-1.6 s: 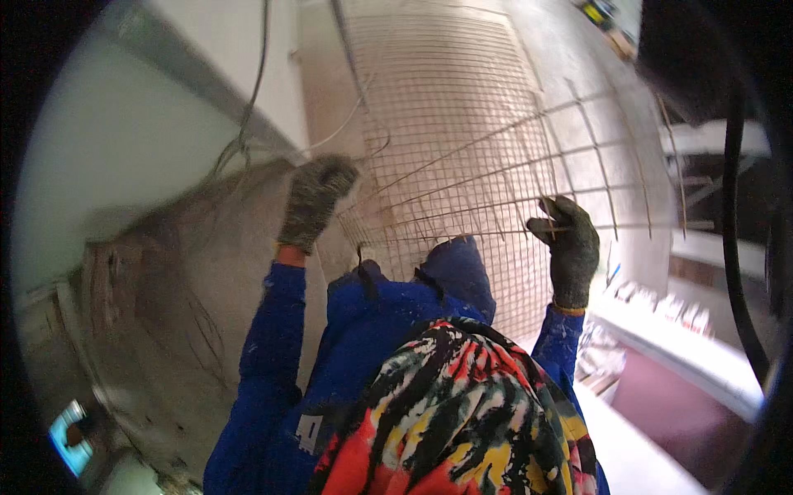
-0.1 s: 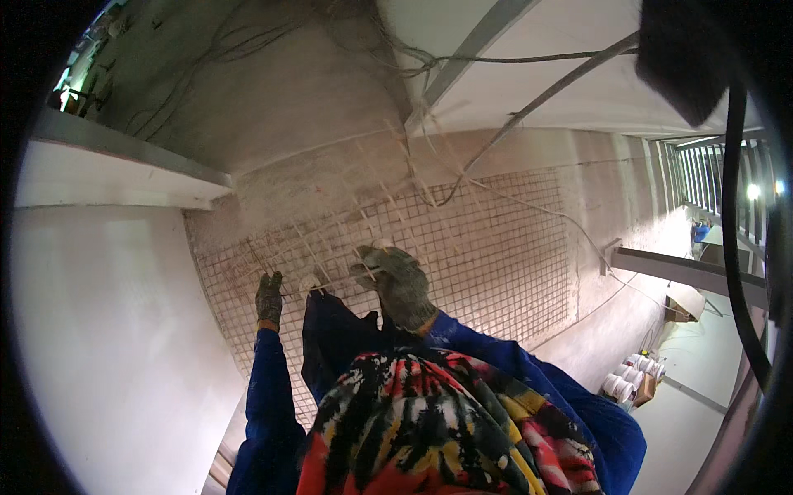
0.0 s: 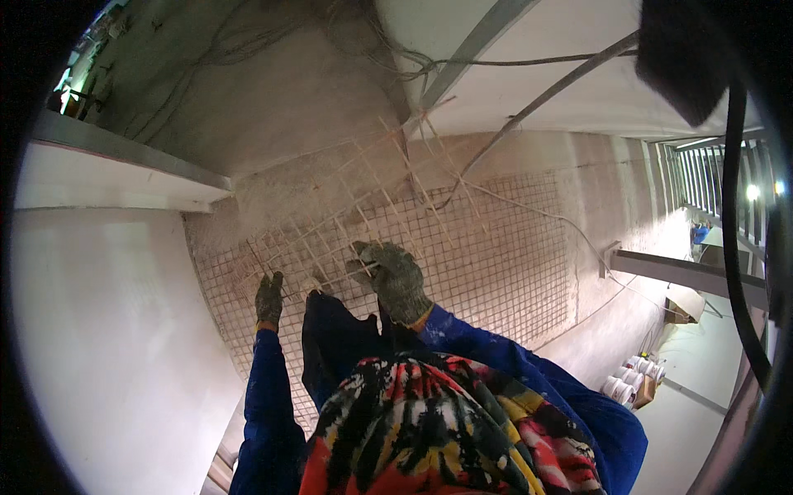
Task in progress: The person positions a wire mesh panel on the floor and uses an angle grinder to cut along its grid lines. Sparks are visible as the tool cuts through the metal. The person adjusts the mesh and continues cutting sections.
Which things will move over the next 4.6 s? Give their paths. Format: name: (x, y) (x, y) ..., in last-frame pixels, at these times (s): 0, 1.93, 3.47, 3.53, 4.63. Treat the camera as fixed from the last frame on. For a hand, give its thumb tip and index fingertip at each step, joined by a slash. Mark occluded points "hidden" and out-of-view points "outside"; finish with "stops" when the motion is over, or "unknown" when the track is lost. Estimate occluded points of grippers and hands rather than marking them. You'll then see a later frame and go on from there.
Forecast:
narrow wire mesh panel: (328, 233) (315, 198) (328, 206) (327, 206) (323, 198)
dark grey cable: (520, 116) (459, 196) (448, 196) stops
white cable: (496, 194) (444, 165) (447, 161) (445, 164) (456, 165)
left hand: (286, 284)/(269, 274) (301, 245)/(287, 238) (338, 225)/(324, 214) (335, 225)/(322, 215) (326, 216)/(314, 204)
right hand: (383, 268)/(377, 259) (435, 176)/(438, 171) (438, 169)/(438, 168) (436, 173)/(435, 172) (443, 172)/(445, 172)

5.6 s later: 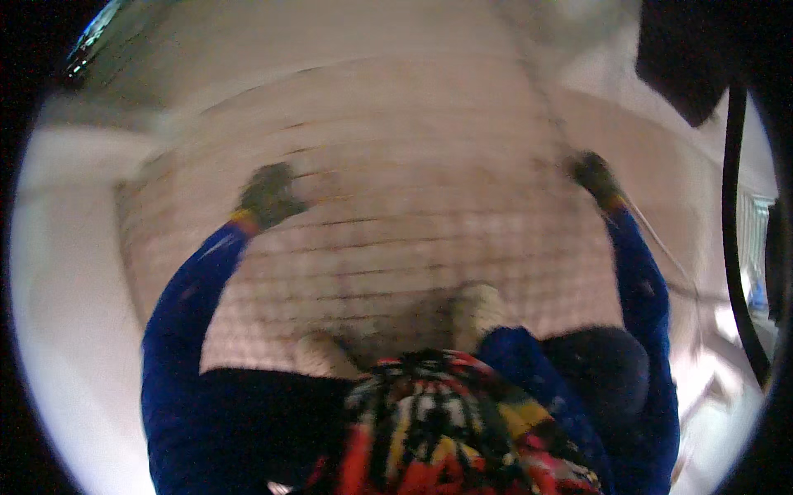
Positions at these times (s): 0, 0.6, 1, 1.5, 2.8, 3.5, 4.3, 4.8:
narrow wire mesh panel: (316, 167) (338, 169) (338, 167) (342, 174) (337, 167) (341, 177) (345, 180) (342, 185)
dark grey cable: (607, 217) (629, 225) (620, 225) (607, 217) stops
white cable: (595, 167) (608, 152) (607, 179) stops
left hand: (307, 209)/(293, 172) (295, 211)/(279, 177) (295, 208)/(282, 175) (310, 209)/(295, 177) (277, 219)/(260, 192) (275, 218)/(260, 191) (261, 230)/(246, 201) (261, 231)/(249, 202)
right hand: (569, 164)/(569, 165) (582, 156)/(588, 155) (569, 162)/(576, 160) (586, 160)/(589, 146) (549, 175)/(552, 161) (541, 173)/(549, 157) (555, 166)/(560, 161) (548, 180)/(557, 179)

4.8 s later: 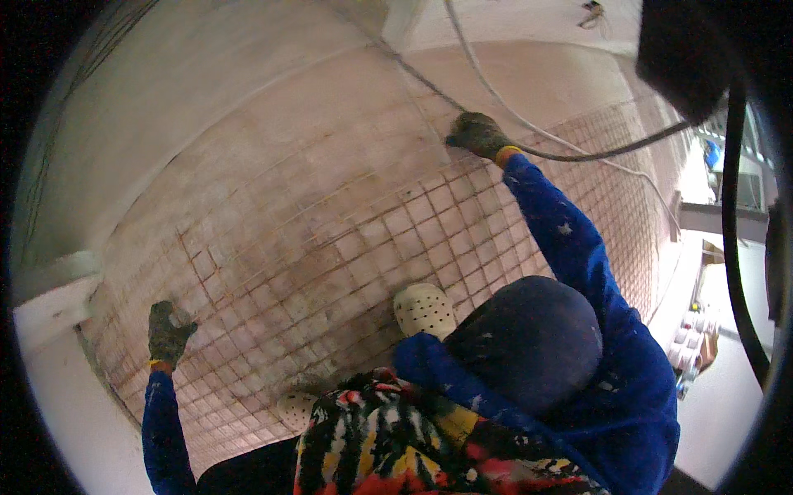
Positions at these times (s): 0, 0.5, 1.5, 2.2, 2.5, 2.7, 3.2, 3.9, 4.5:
narrow wire mesh panel: (238, 251) (229, 243) (232, 235) (231, 234) (228, 245) (234, 242) (238, 248) (236, 245) (234, 242)
left hand: (194, 326)/(173, 302) (199, 318)/(174, 295) (202, 311)/(178, 289) (200, 307)/(175, 287) (195, 312)/(174, 290) (187, 318)/(164, 294) stops
right hand: (452, 143)/(462, 137) (471, 137)/(475, 137) (464, 121)/(472, 122) (460, 128)/(462, 128) (457, 134)/(458, 133) (452, 138)/(451, 138) (445, 141)/(458, 145) (441, 140)/(461, 144) (441, 140)/(456, 137)

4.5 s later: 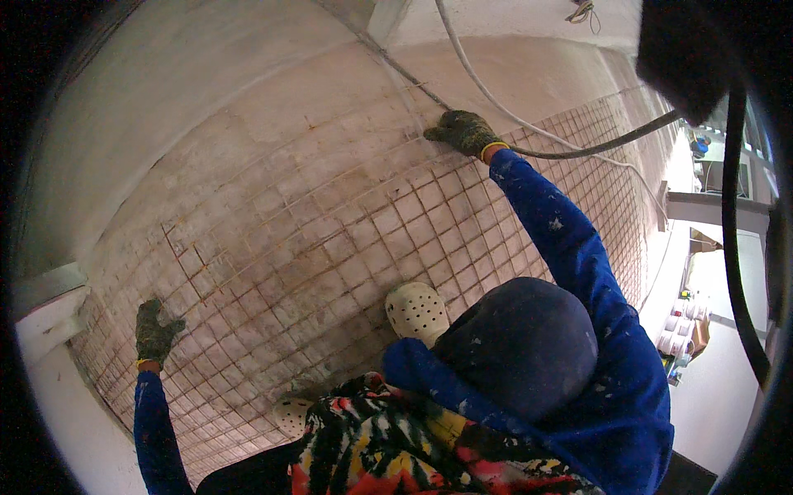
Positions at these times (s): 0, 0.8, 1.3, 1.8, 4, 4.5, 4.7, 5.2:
right hand: (428, 137)/(443, 133) (431, 134)/(455, 145) (429, 134)/(445, 127) (422, 115)/(424, 102) (427, 116)/(425, 116) (429, 111)/(430, 110) (426, 113)/(426, 107) (428, 113)/(422, 109)

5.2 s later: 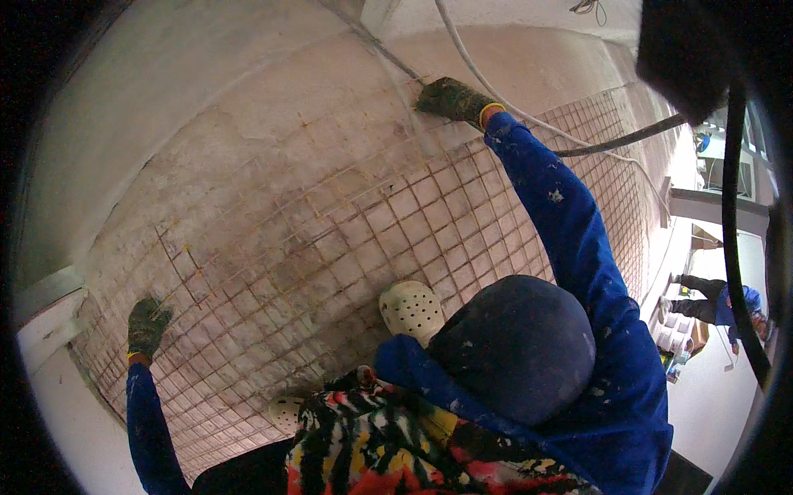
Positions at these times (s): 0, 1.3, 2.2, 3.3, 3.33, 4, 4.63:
narrow wire mesh panel: (213, 250) (216, 277) outside hidden hidden hidden outside
left hand: (168, 319)/(154, 305) (171, 365)/(161, 370) outside (190, 487)/(212, 491) (190, 492)/outside outside outside
right hand: (426, 109)/(421, 104) (519, 69)/(521, 67) unknown

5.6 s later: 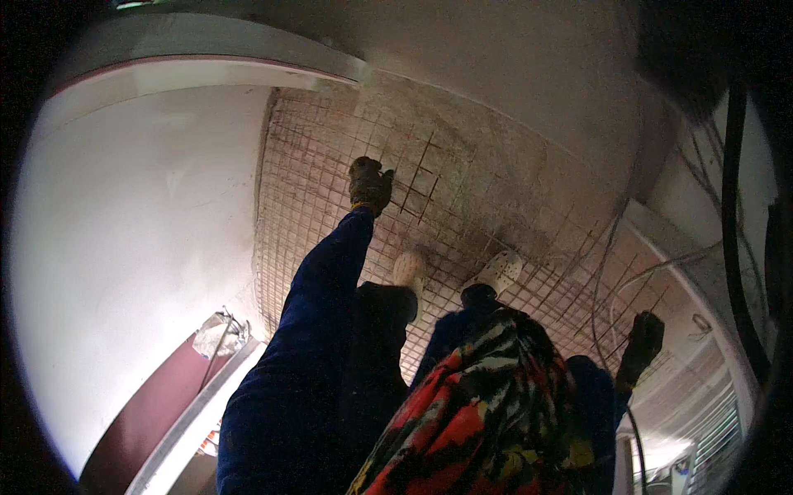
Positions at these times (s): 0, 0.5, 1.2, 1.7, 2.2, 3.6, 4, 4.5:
narrow wire mesh panel: (452, 198) (439, 178) (448, 169) (443, 169) (444, 170) (443, 166) (427, 186) (413, 298)
left hand: (388, 175)/(376, 170) (364, 167)/(355, 161) (366, 157)/(365, 147) (364, 155)/(362, 145) (371, 157)/(365, 145) (370, 150)/(362, 143) (335, 158)/(332, 153) (306, 199)/(301, 198)
right hand: (636, 321)/(637, 317) (588, 246)/(588, 243) (581, 230)/(586, 232) (579, 229)/(587, 231) (580, 227)/(588, 232) (582, 226)/(588, 232) (599, 281)/(611, 284) unknown

